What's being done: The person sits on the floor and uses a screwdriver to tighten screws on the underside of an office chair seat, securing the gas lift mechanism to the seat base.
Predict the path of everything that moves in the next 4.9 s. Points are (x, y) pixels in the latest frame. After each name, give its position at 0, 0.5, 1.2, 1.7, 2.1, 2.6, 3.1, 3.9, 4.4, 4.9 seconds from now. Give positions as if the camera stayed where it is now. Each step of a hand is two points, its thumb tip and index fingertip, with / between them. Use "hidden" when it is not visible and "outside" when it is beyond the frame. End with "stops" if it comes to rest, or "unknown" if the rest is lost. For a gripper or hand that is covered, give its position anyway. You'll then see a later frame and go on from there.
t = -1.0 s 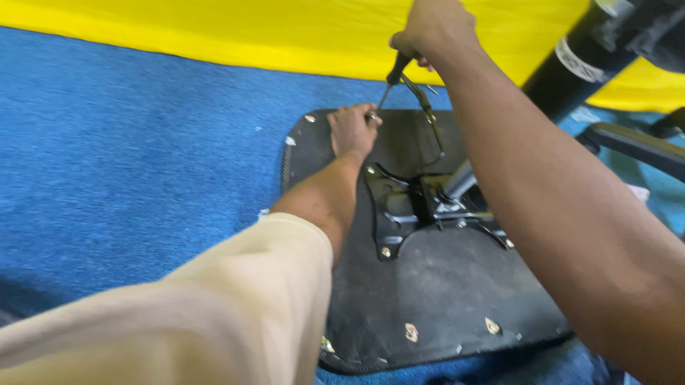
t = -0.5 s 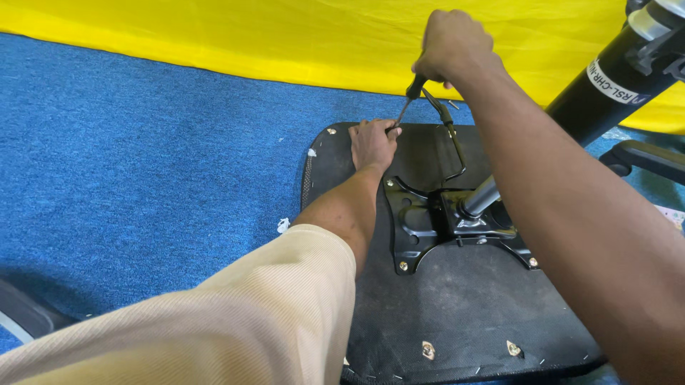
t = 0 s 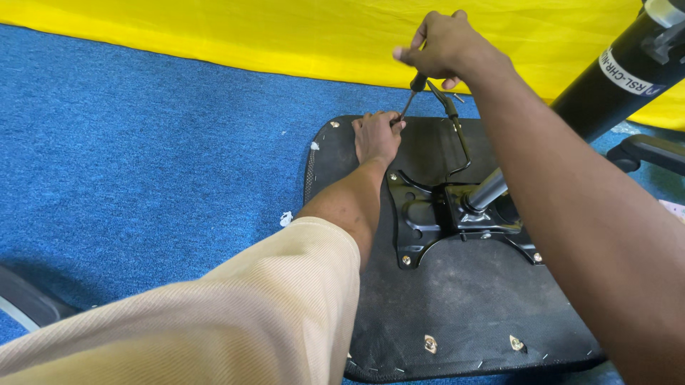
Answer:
right hand: (407, 54)/(427, 49) (410, 38)/(447, 23) (414, 75)/(433, 34) (411, 52)/(453, 21) (411, 39)/(444, 39) (408, 53)/(430, 53) (407, 46)/(418, 51) (417, 51)/(443, 64) (419, 43)/(442, 66) (430, 44)/(446, 60)

